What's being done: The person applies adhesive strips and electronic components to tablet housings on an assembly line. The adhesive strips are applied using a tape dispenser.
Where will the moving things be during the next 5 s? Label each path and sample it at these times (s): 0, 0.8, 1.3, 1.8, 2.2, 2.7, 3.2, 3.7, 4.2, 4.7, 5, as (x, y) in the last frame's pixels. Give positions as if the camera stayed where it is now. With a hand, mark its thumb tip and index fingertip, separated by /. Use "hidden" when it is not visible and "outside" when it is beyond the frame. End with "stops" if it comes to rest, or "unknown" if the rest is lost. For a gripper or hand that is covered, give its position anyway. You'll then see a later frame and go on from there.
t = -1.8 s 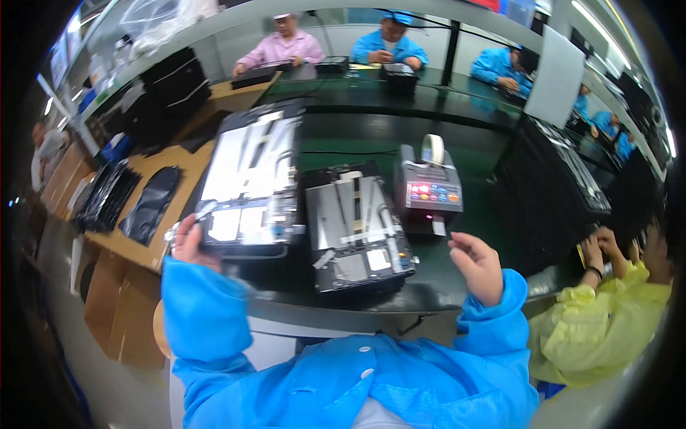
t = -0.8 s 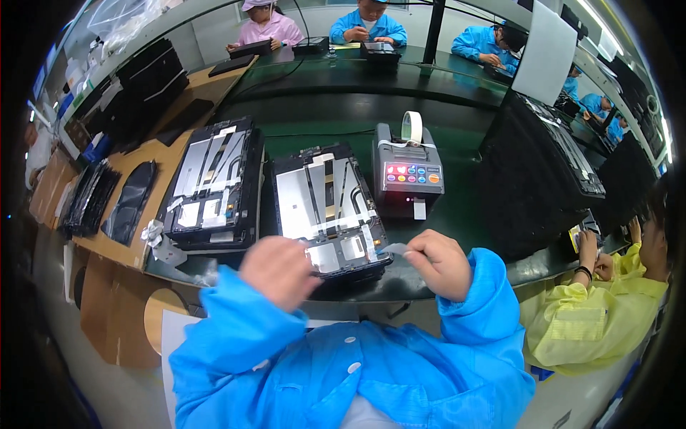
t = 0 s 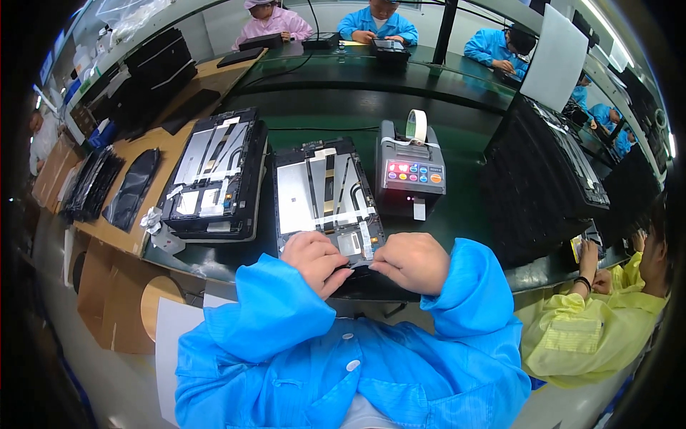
right hand: (375, 268)/(379, 262) (378, 269)/(383, 257) (379, 267)/(383, 262) (379, 264)/(384, 254) (388, 261)/(393, 242) (382, 263)/(385, 249) (377, 264)/(375, 246) (406, 256)/(416, 230) (402, 257)/(409, 233) (390, 262)/(394, 236) (378, 262)/(379, 243)

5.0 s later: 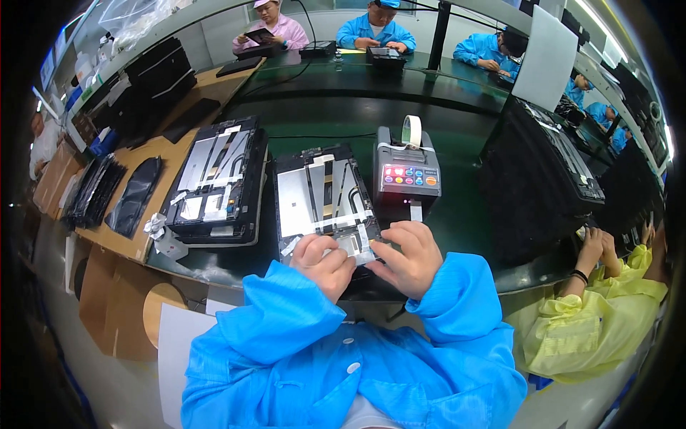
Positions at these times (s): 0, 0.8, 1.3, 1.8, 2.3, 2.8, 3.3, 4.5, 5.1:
black tablet housing with silver panel: (325, 204) (324, 209) (327, 212) (321, 192) (217, 156) (208, 165) (215, 159) stops
strip of white adhesive tape: (364, 257) (364, 257) (368, 257) (354, 238) (224, 196) hidden hidden hidden hidden
strip of white adhesive tape: (416, 212) (416, 212) (416, 212) (416, 212) (416, 212) (416, 212) (414, 214) (367, 275) (366, 271)
left hand: (348, 270)/(352, 261) (301, 277)/(283, 246) (306, 286)/(290, 248) (285, 237)/(277, 216) (173, 206)/(172, 196) (168, 214)/(162, 198) (317, 308)/(314, 280) (356, 288)/(355, 267) (354, 278)/(351, 275)
right hand: (377, 264)/(376, 245) (382, 266)/(385, 233) (390, 261)/(396, 226) (389, 227)/(384, 212) (260, 183)/(264, 167) (294, 209)/(287, 184) (419, 217)/(412, 222) (383, 279)/(384, 272) (380, 274)/(382, 266)

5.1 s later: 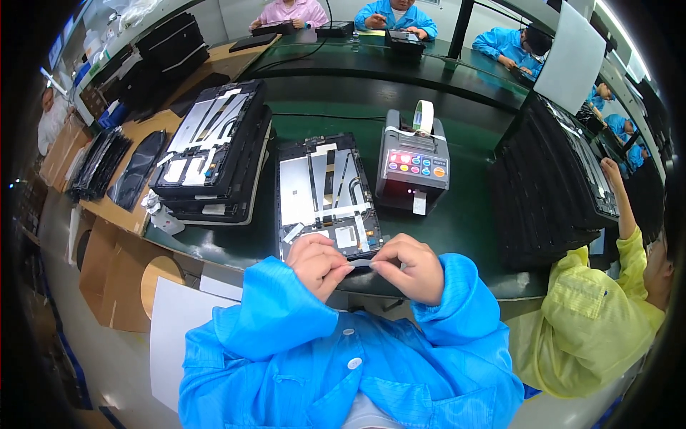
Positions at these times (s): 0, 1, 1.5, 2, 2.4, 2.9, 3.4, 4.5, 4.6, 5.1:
strip of white adhesive tape: (360, 263) (358, 255) (351, 251) (357, 253) (356, 253) (359, 260) stops
left hand: (345, 269)/(343, 266) (343, 261)/(340, 257) (342, 260)/(340, 255) (337, 260)/(335, 249) (330, 263)/(329, 249) (341, 265)/(341, 259) stops
right hand: (374, 268)/(377, 260) (372, 259)/(376, 253) (361, 259)/(361, 246) (394, 254)/(394, 237) (394, 253)/(398, 236) (375, 265)/(376, 258) (375, 267)/(376, 260) (375, 259)/(379, 253) stops

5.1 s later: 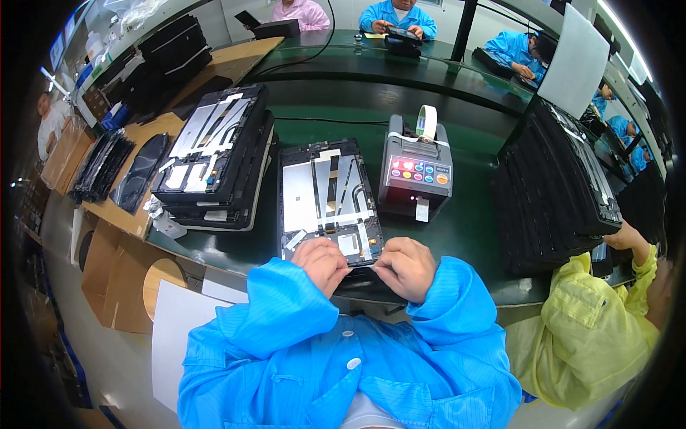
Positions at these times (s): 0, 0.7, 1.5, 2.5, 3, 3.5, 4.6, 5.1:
black tablet housing with silver panel: (328, 199) (328, 199) (328, 199) (328, 199) (329, 205) (333, 187) (204, 134) (204, 134)
strip of white adhesive tape: (362, 264) (360, 262) hidden (365, 256) (366, 255) (380, 232) hidden hidden
left hand: (343, 271)/(339, 267) (339, 267)/(339, 261) (356, 285)/(365, 270) (348, 267)/(350, 258) (296, 274)/(281, 247) (290, 251)/(282, 224) (138, 187)/(138, 179) (290, 282)/(287, 268)
right hand: (378, 270)/(383, 265) (375, 265)/(381, 254) (409, 256)/(418, 237) (384, 261)/(387, 236) (382, 255)/(384, 241) (410, 221)/(391, 216) (442, 235)/(437, 237) (423, 229)/(420, 232)

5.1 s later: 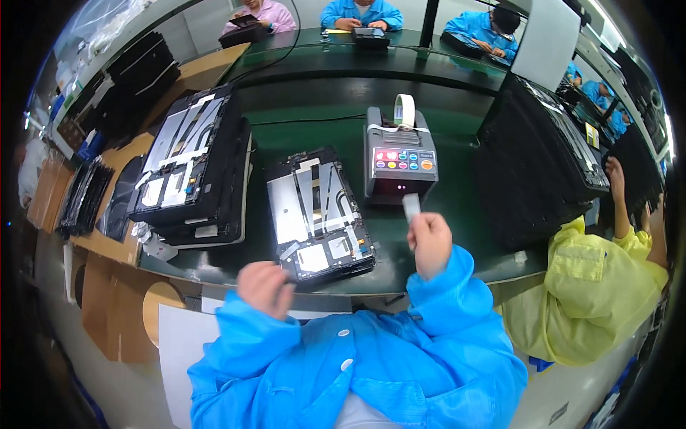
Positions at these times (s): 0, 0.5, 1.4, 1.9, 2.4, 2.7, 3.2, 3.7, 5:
strip of white adhesive tape: (412, 207) (384, 245) (349, 263) stops
left hand: (289, 288)/(283, 275) (341, 287)/(349, 266) (338, 271)/(334, 266) (339, 274)/(337, 271) (339, 272)/(337, 270) (335, 272)/(332, 268) (337, 269)/(334, 262) (340, 274)/(337, 270) (321, 273)/(330, 261)
right hand: (412, 216)/(409, 220) (392, 250)/(394, 248) (362, 264)/(365, 258) (362, 264)/(363, 256) (368, 262)/(367, 247) (365, 261)/(363, 247) (360, 265)/(355, 248) (367, 264)/(372, 254) (381, 255)/(378, 236)

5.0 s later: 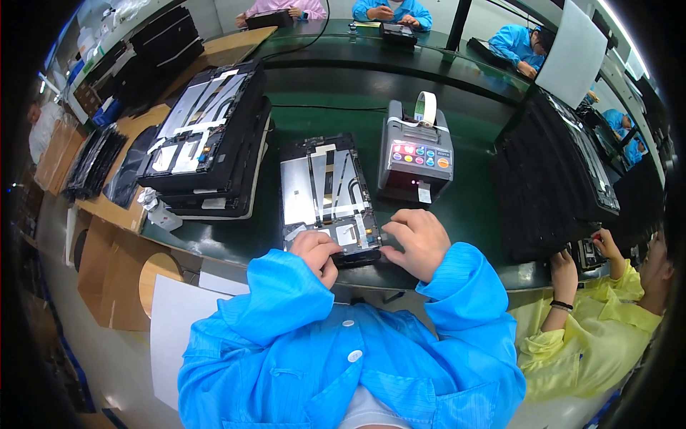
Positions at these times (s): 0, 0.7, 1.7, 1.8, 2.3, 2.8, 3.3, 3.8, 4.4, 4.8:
black tablet housing with silver panel: (327, 193) (327, 193) (327, 200) (327, 199) (326, 188) (217, 92) (195, 113) stops
strip of white adhesive tape: (359, 250) hidden (360, 248) (360, 247) (367, 227) (267, 154) (213, 150) hidden hidden hidden
strip of white adhesive tape: (424, 194) (424, 194) (424, 194) (424, 194) (424, 194) (425, 195) (426, 196) (427, 197) (385, 253) (391, 273)
left hand: (326, 259)/(337, 248) (355, 269)/(366, 247) (294, 264)/(286, 239) (294, 266)/(281, 236) (295, 244)/(285, 223) (168, 180)/(156, 152) (145, 172)/(144, 156) (137, 238)/(141, 230) (348, 292)/(357, 266) (351, 283)/(350, 261)
right hand: (389, 249)/(389, 229) (396, 247)/(401, 227) (385, 250)/(390, 231) (380, 253)/(384, 232) (387, 218)/(375, 220) (295, 135)/(288, 131) (318, 207)/(315, 204) (437, 202)/(425, 208) (388, 266)/(389, 261) (386, 279)/(391, 272)

